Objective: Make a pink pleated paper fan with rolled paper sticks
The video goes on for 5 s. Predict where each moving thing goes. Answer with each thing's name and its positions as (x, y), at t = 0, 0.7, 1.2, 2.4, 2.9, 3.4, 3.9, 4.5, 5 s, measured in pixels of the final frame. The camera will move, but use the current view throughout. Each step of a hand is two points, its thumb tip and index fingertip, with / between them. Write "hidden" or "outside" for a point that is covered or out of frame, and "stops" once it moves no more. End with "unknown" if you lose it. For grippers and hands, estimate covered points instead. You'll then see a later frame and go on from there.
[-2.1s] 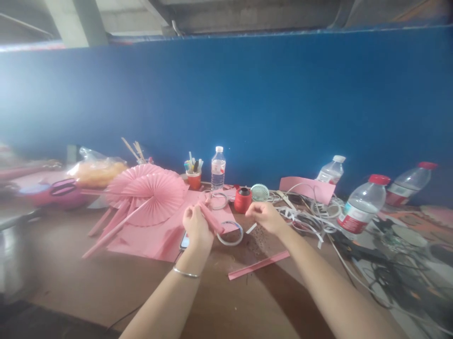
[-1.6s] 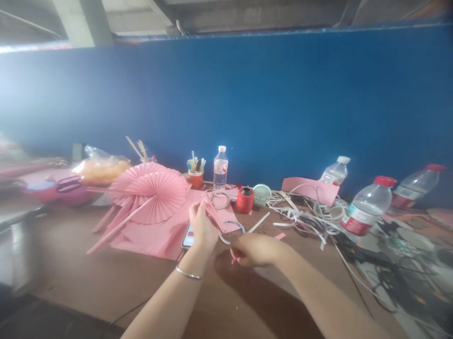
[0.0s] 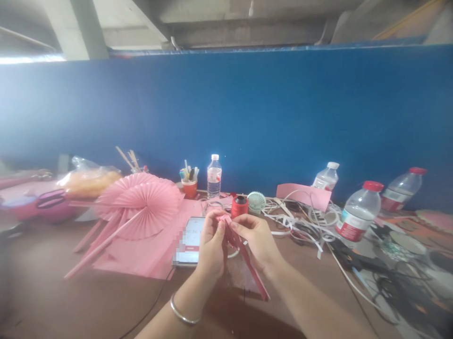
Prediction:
small pink pleated paper fan: (229, 234) (229, 234) (230, 235) (210, 225) (210, 224) (218, 214) (223, 219) (237, 209) (250, 231)
pink folded paper stick: (251, 265) (250, 266) (253, 272) (232, 247) (229, 240) (234, 234) (236, 236) (248, 225) (257, 234)
left hand: (226, 221)/(222, 217) (226, 220)/(223, 215) (227, 221)/(226, 216) (199, 213)/(198, 207) (201, 210)/(198, 203) (229, 220)/(227, 215) (220, 216)/(224, 214) (208, 216)/(211, 216) (261, 263)/(268, 266)
right hand: (231, 221)/(232, 227) (230, 224)/(232, 228) (230, 223)/(242, 225) (220, 242)/(227, 245) (222, 240)/(229, 238) (229, 230)/(232, 244) (231, 231)/(235, 247) (241, 220)/(249, 231) (259, 245)/(263, 237)

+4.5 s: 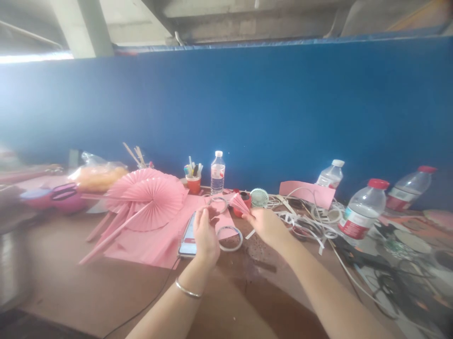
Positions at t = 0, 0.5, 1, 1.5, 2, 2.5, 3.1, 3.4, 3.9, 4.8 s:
small pink pleated paper fan: (240, 204) (253, 226) (260, 223) stops
pink folded paper stick: (251, 218) (265, 228) (276, 238) stops
pink rectangular paper piece: (225, 223) (225, 223) (225, 223) (208, 213) (218, 189) (281, 269) (262, 244) (253, 241) (248, 248) (240, 246)
thin white tape roll: (229, 238) (229, 238) (230, 237) (228, 237) (226, 230) (227, 228) stops
left hand: (212, 209)/(215, 209) (263, 255)/(269, 259) (229, 246)/(227, 246) (240, 275)/(234, 271) (234, 264)/(235, 253) (247, 236)/(248, 225) (230, 245)/(235, 251) (227, 260)/(233, 264) (231, 263)/(239, 264) (220, 269)/(236, 271)
right hand: (244, 215)/(251, 225) (261, 240)/(265, 232) (238, 219)/(233, 217) (220, 215)/(223, 222) (243, 195)/(242, 193) (275, 246)/(263, 242) (273, 254)/(263, 246) (276, 264)/(271, 267) (285, 269)/(270, 262) (252, 263)/(245, 261)

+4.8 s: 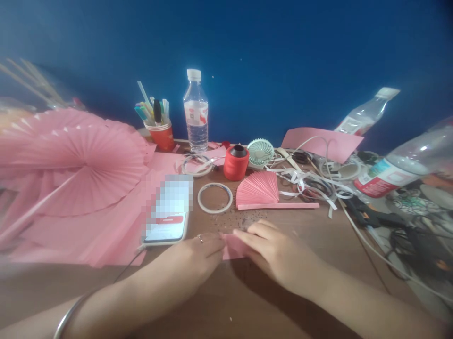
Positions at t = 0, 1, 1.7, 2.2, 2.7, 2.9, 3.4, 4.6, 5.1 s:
pink rectangular paper piece: (235, 247) (254, 244) (255, 245) (241, 249) (246, 246) (249, 246) (244, 238) (246, 241) (246, 243)
left hand: (204, 260)/(226, 257) (211, 255)/(229, 253) (204, 256)/(224, 259) (206, 257)/(231, 247) (192, 265)/(208, 249) (200, 265)/(208, 253) (216, 247)/(223, 244) (216, 250)/(225, 255) (215, 251)/(223, 252)
right hand: (249, 247)/(239, 242) (298, 254)/(281, 246) (307, 260)/(292, 256) (260, 249)/(246, 241) (289, 248)/(280, 235) (296, 249)/(293, 235) (272, 230)/(263, 231) (272, 244)/(265, 246) (275, 245)/(267, 249)

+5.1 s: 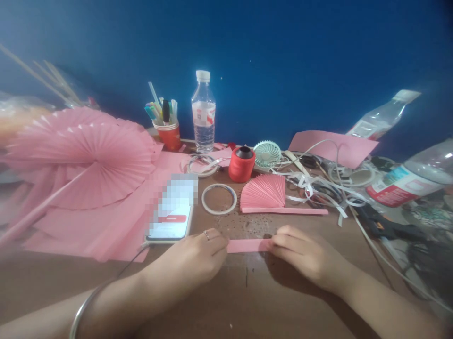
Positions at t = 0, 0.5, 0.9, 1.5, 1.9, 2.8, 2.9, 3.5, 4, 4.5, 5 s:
pink rectangular paper piece: (249, 246) (249, 246) (245, 246) (242, 246) (240, 245) (245, 245) (245, 246) (250, 246) (250, 245) (259, 247) (250, 247)
left hand: (218, 252)/(226, 254) (218, 256)/(225, 258) (219, 255)/(229, 254) (219, 252)/(227, 254) (213, 268)/(227, 247) (223, 275)/(242, 250) (225, 281)/(246, 259) (232, 281)/(249, 250) (233, 280)/(250, 249) (224, 257)/(235, 252) (231, 244)/(238, 244)
right hand: (280, 250)/(272, 254) (273, 248)/(272, 257) (268, 245)/(268, 254) (269, 251)/(261, 249) (270, 255)/(248, 244) (271, 257)/(250, 248) (276, 257)/(257, 253) (296, 253)/(280, 254) (254, 241)/(258, 252) (293, 245)/(296, 257) (266, 245)/(268, 249)

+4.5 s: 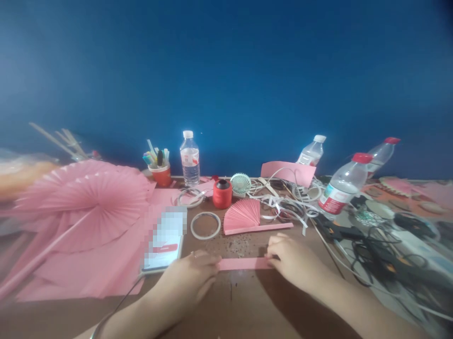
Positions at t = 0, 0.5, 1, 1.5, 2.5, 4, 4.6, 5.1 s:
pink rectangular paper piece: (242, 264) (234, 267) (233, 265) (234, 266) (236, 273) (226, 274) (220, 271) (230, 278)
left hand: (213, 275)/(222, 272) (218, 263)/(224, 263) (213, 272)/(216, 278) (213, 281)/(223, 275) (217, 271)/(218, 274) (208, 264)/(210, 265) (207, 268)/(216, 265) (201, 298)/(213, 278)
right hand: (270, 258)/(273, 268) (248, 261)/(249, 264) (252, 270)/(248, 272) (252, 271)/(251, 276) (256, 266)/(262, 271) unknown

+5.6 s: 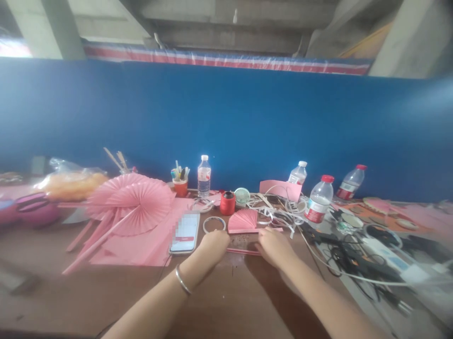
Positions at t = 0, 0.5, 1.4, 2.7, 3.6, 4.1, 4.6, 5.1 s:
thin white tape roll: (214, 225) (214, 225) (227, 219) (221, 222) (223, 232) (225, 235) (220, 220) (212, 226)
left hand: (224, 246)/(224, 250) (217, 231)/(218, 230) (231, 231)/(236, 223) (227, 225)/(227, 232) (226, 232)/(229, 239) (232, 229)/(233, 238) (223, 226)/(227, 226) (236, 238)/(237, 238)
right hand: (257, 242)/(259, 246) (233, 237)/(231, 239) (239, 226)/(236, 222) (269, 228)/(249, 223) (234, 230)/(232, 232) (235, 230)/(234, 233) (261, 212)/(266, 202) (267, 227)/(252, 219)

